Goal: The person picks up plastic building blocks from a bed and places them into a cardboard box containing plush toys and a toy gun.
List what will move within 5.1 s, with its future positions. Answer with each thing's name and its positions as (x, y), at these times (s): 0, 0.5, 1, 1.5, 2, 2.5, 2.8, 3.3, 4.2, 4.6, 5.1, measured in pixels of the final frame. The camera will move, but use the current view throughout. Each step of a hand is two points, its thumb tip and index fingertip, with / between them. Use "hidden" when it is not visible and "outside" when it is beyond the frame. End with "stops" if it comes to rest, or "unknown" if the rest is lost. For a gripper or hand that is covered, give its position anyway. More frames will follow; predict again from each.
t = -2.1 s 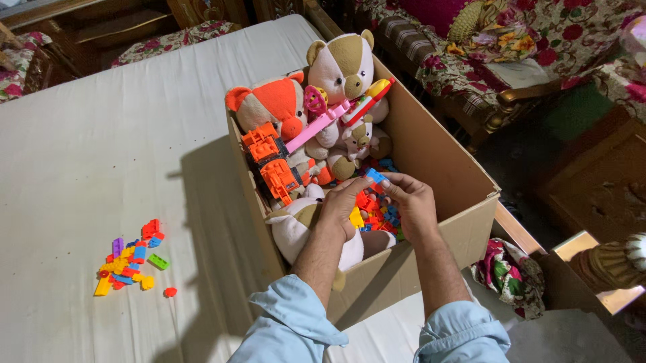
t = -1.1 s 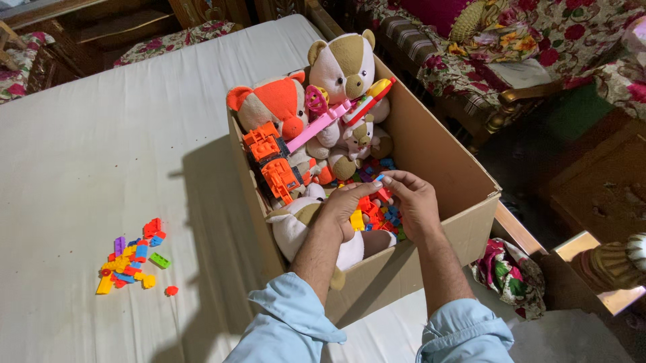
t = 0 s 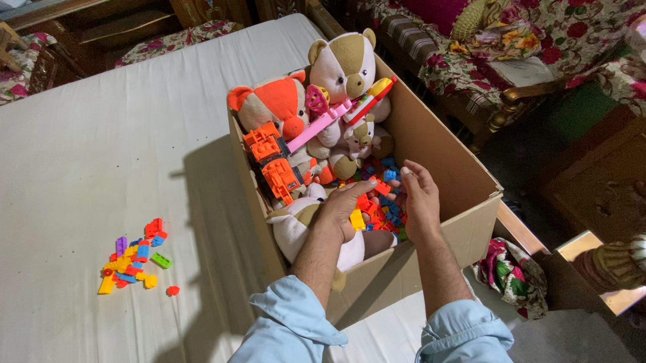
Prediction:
yellow block stack: (357, 219) (354, 216) (352, 211) (351, 210) (355, 212) (351, 206) (354, 207) (360, 214) (358, 183) stops
small red block: (382, 188) (389, 171) hidden hidden hidden hidden hidden hidden hidden hidden hidden
red building block: hidden (359, 198) (354, 192) (349, 189) (359, 191) (377, 180) hidden hidden hidden hidden hidden
left hand: (373, 181)/(372, 185) (366, 178)/(366, 181) (357, 174)/(361, 177) (351, 175)/(359, 179) (349, 168)/(358, 180) (349, 177)/(358, 179) (347, 177)/(358, 182) (368, 178)/(368, 190) (349, 176)/(351, 171) (370, 187)/(362, 173) (365, 184)/(360, 175)
right hand: (405, 170)/(403, 163) (400, 173)/(400, 168) (379, 183)/(380, 173) (397, 174)/(398, 163) (384, 179)/(384, 168) (390, 179)/(386, 174) (398, 177)/(409, 162) (375, 189)/(375, 181) (370, 196)/(373, 179) (383, 182)/(382, 170) (386, 182)/(383, 172)

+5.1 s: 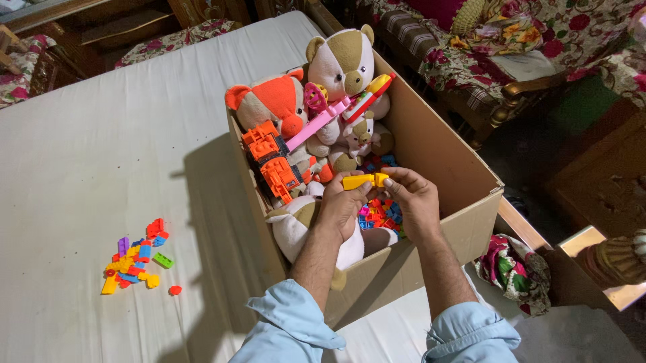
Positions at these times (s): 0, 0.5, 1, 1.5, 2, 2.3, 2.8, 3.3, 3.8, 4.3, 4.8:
yellow block stack: (360, 182) (364, 180) (363, 182) (368, 181) (366, 182) (369, 182) (377, 184) (376, 185) (370, 180) (389, 180) hidden
left hand: (367, 183)/(361, 174) (369, 182)/(368, 173) (368, 181)/(367, 175) (369, 184)/(367, 174) (369, 183)/(368, 176) (370, 184)/(368, 174) (373, 184)/(375, 178) (371, 184)/(376, 179) (370, 181)/(366, 179) (366, 179)/(365, 179) (339, 175)/(346, 170)

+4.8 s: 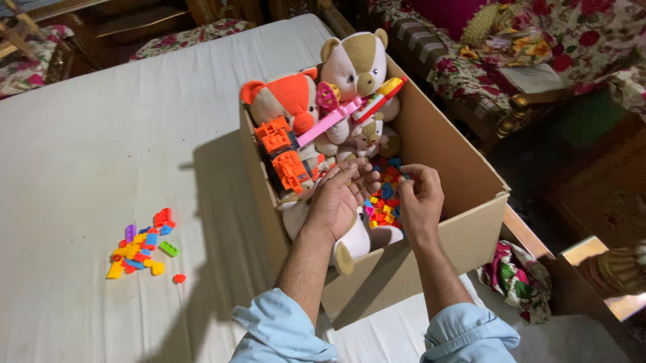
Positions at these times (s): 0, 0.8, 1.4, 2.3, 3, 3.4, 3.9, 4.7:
long green block: (169, 248) (169, 248) (169, 248) (169, 248) (184, 272) (172, 277) (162, 292) (191, 276)
joined red blocks: (164, 217) (164, 217) (164, 217) (181, 222) (191, 260) (200, 273) (201, 281) (227, 229)
small yellow block: (157, 268) (157, 268) (157, 268) (170, 272) hidden hidden hidden (207, 259)
left hand: (352, 166)/(358, 162) (196, 233)/(201, 219) (155, 301)/(153, 294) (188, 270)/(161, 266) (192, 271)/(157, 263) (187, 276)/(177, 260) (166, 276)/(168, 279) (169, 250)/(183, 240)
right hand: (404, 177)/(403, 171) (205, 251)/(200, 235) (170, 298)/(170, 272) (183, 229)/(172, 215) (183, 266)/(183, 254) (183, 262)/(182, 267) (182, 267)/(172, 273) (203, 229)/(203, 226)

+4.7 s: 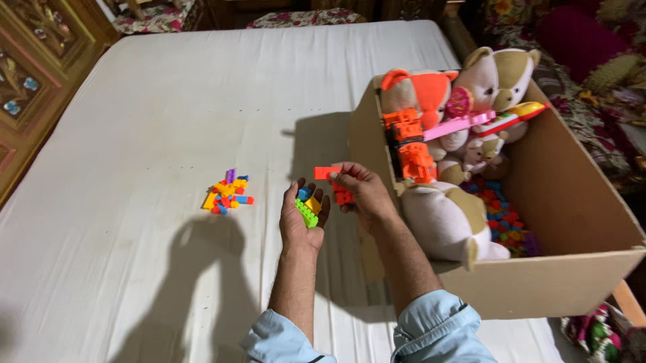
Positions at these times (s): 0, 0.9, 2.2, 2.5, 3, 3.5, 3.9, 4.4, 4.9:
long green block: (306, 213) (498, 175) (490, 194) (491, 196) (508, 192) (495, 212) (492, 212) stops
joined red blocks: (338, 185) (559, 194) (558, 206) (551, 205) hidden hidden hidden hidden hidden
small yellow block: (314, 205) (486, 193) (482, 202) (483, 204) (491, 211) (485, 209) stops
left hand: (293, 185)/(301, 182) (512, 167)/(502, 168) (496, 185)/(491, 184) (501, 189)/(496, 187) (519, 197)/(508, 193) (499, 189)/(497, 192) stops
right hand: (335, 173)/(333, 171) (549, 175)/(536, 175) (554, 197)/(544, 191) (551, 185)/(534, 196) (534, 188)/(523, 188) (545, 191)/(551, 186) (524, 200)/(525, 190) (552, 197)/(535, 193) (538, 200)/(533, 192)

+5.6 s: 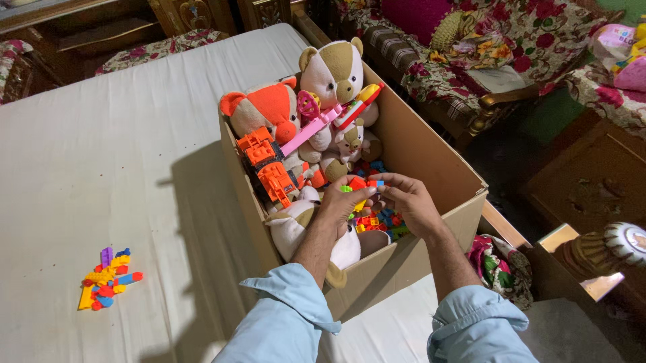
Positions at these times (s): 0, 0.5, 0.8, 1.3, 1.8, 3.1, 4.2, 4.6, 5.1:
long green block: (346, 191) (344, 189) (343, 189) (346, 191) (351, 214) (352, 217) (351, 214) stops
small yellow block: (359, 205) (357, 204) (357, 204) (358, 206) (359, 206) (361, 210) (359, 202) (357, 197) (370, 187)
left hand: (373, 189)/(364, 183) (370, 188)/(361, 180) (367, 184)/(357, 177) (369, 186)/(363, 184) (362, 178)/(364, 185) (373, 185)/(371, 195) (362, 184)/(363, 187) (357, 184)/(360, 185) (364, 188)/(365, 186)
right hand: (382, 186)/(372, 180) (380, 188)/(375, 180) (382, 184)/(377, 176) (380, 192)/(375, 176) (396, 181)/(396, 171) (376, 194)/(372, 177) (381, 187)/(387, 171) (367, 201)/(366, 186) (375, 192)/(370, 181)

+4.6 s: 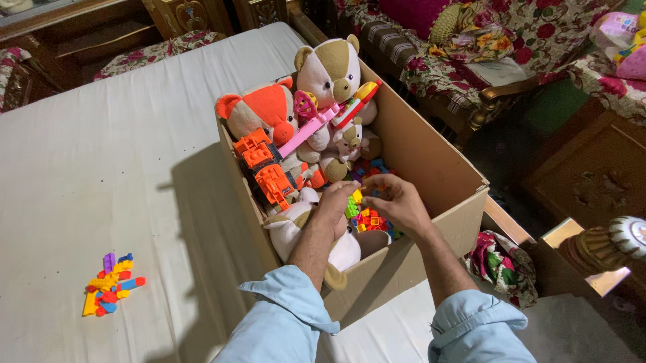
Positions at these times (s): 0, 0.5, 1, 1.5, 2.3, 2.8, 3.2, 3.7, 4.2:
long green block: (350, 208) (353, 210) (351, 212) (351, 214) (357, 195) (372, 181) hidden hidden hidden
small yellow block: (356, 196) (368, 185) (386, 174) hidden hidden hidden hidden hidden hidden
left hand: (355, 182)/(358, 183) (363, 186)/(364, 184) (361, 184)/(364, 184) (367, 184)/(358, 187) (354, 189)/(357, 182) (346, 177)/(350, 178) (350, 180)/(350, 176) (305, 177)/(305, 165) (153, 270)/(148, 255)
right hand: (365, 200)/(364, 184) (374, 190)/(369, 179) (386, 179)/(384, 166) (369, 193)/(366, 178) (368, 198)/(370, 180) (378, 190)/(379, 176) (394, 182)/(395, 168) (348, 193)/(343, 180) (175, 270)/(162, 245)

